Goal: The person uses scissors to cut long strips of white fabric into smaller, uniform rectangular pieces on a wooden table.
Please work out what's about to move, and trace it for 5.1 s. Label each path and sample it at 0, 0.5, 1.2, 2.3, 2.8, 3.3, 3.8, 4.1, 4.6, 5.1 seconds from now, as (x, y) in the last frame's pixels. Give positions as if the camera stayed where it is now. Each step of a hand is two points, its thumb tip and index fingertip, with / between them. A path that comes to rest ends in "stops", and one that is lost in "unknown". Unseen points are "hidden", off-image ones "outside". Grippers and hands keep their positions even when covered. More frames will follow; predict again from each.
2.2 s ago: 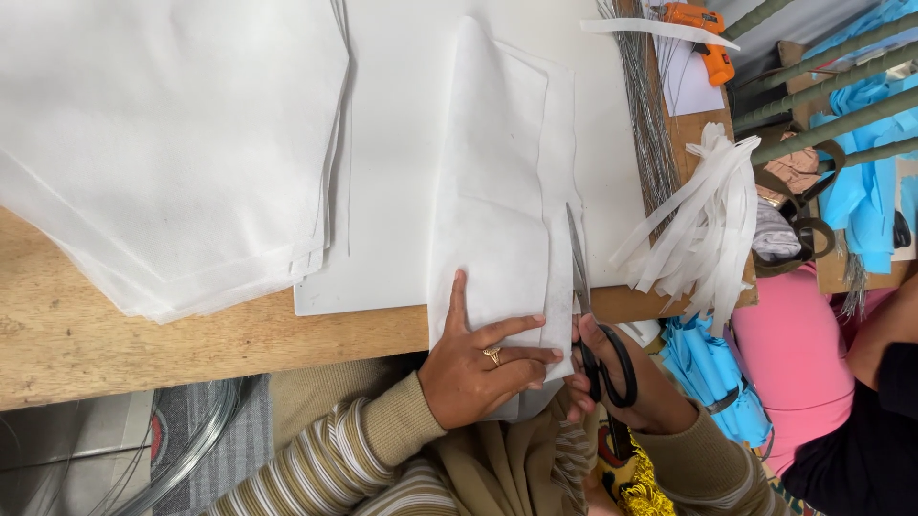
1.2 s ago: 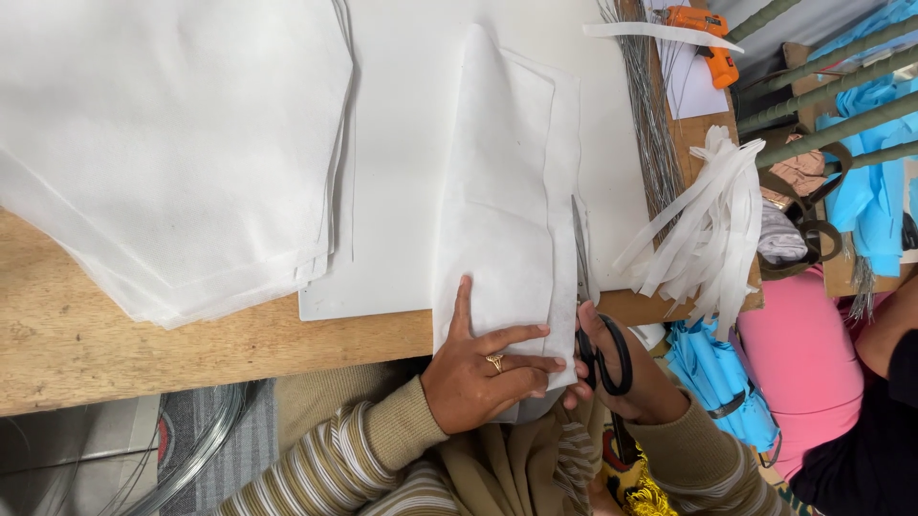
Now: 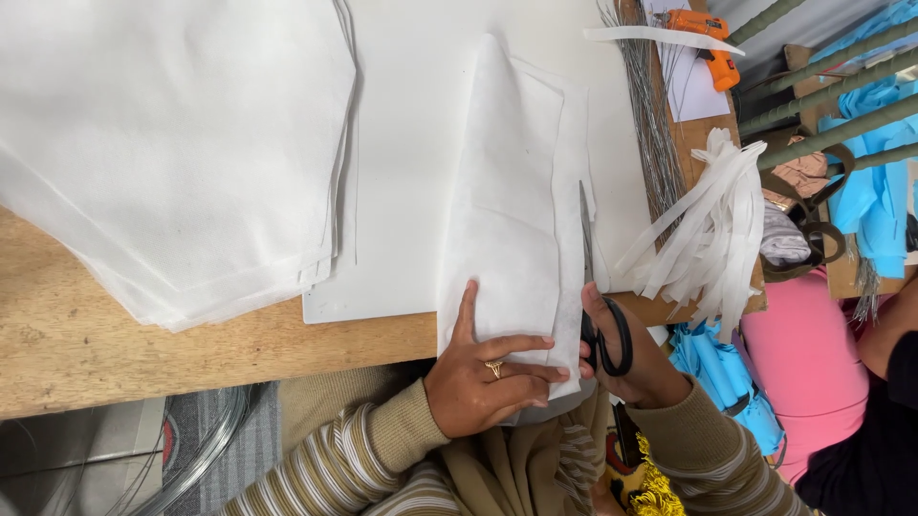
black-handled scissors: (592, 287) (593, 281) (596, 278) (595, 256) (599, 246) (599, 233) (600, 221) (596, 217) (600, 207) (605, 190)
long folded white fabric: (514, 232) (515, 235) (512, 236) (515, 244) (517, 245) (519, 249) (523, 253) (520, 253) (525, 260) (526, 264)
left hand: (550, 388)/(539, 397) (549, 391)/(543, 402) (544, 389)/(536, 400) (544, 404)/(533, 406) (544, 409)/(535, 415) (546, 410)/(540, 418) (550, 416)/(546, 421) (549, 417)/(546, 427) (547, 422)/(550, 434) (548, 428)/(544, 441)
right hand: (588, 283)/(576, 338) (591, 277)/(575, 334) (601, 275)/(576, 327) (583, 248)/(578, 302) (587, 236)/(578, 286) (590, 222)/(582, 274) (596, 205)/(585, 251) (592, 203)/(582, 255) (598, 193)/(590, 238) (603, 174)/(591, 217)

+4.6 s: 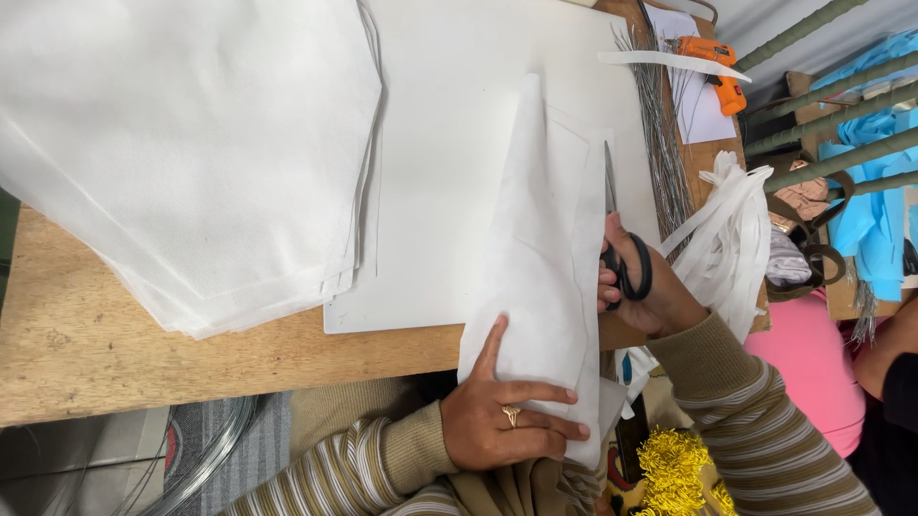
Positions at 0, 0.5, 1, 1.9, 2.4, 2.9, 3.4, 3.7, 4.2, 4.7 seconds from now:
black-handled scissors: (614, 225) (619, 208) (614, 190) (655, 313) (546, 384) (782, 369) (648, 28) (664, 90) (673, 102) (702, 99)
long folded white fabric: (542, 275) (544, 279) (539, 276) (523, 204) (501, 253) (467, 322) (402, 208) (390, 224) stops
left hand: (563, 437)/(566, 448) (565, 442)/(560, 455) (560, 437)/(560, 449) (538, 251)/(568, 247) (518, 204)/(522, 195) (332, 270)/(302, 242) (196, 224)/(168, 155) (176, 294)/(153, 227) (175, 306)/(113, 251) (104, 263)/(104, 233)
right hand: (612, 211)/(603, 254) (618, 192)/(605, 233) (610, 176)/(602, 216) (604, 333)/(630, 329) (510, 385)/(541, 380) (713, 393)/(751, 374) (640, 87)/(678, 66) (657, 140)/(683, 126) (633, 157)/(679, 146) (654, 141)/(692, 129)

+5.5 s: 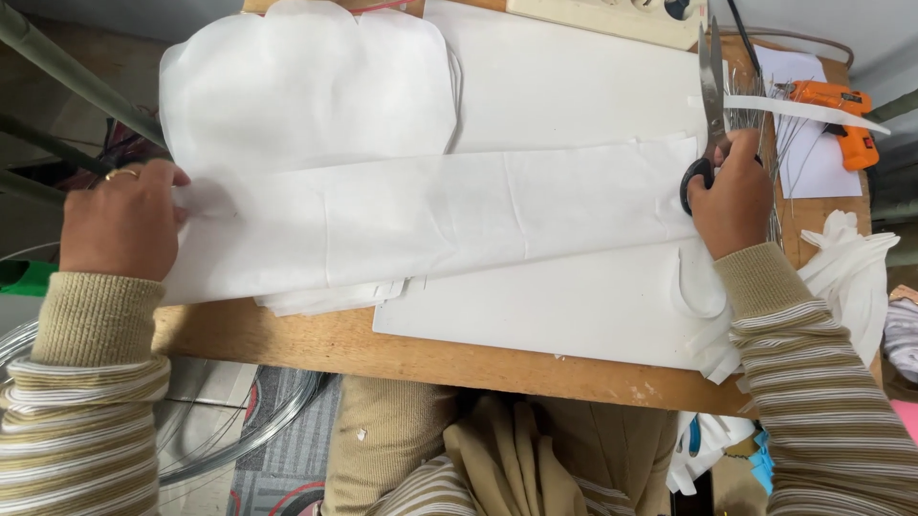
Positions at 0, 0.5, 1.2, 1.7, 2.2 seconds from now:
black-handled scissors: (713, 122) (705, 118) (578, 258) (610, 226) (662, 130)
long folded white fabric: (430, 218) (412, 222) (418, 217) (415, 209) (416, 207)
left hand: (164, 209)/(169, 186) (480, 284)/(479, 202) (473, 274)/(485, 221) (414, 267)/(448, 228) (293, 234)/(306, 227)
right hand: (702, 178)/(726, 147) (700, 176)/(720, 147) (581, 263)/(602, 240) (647, 223)/(642, 214) (677, 178)/(682, 162)

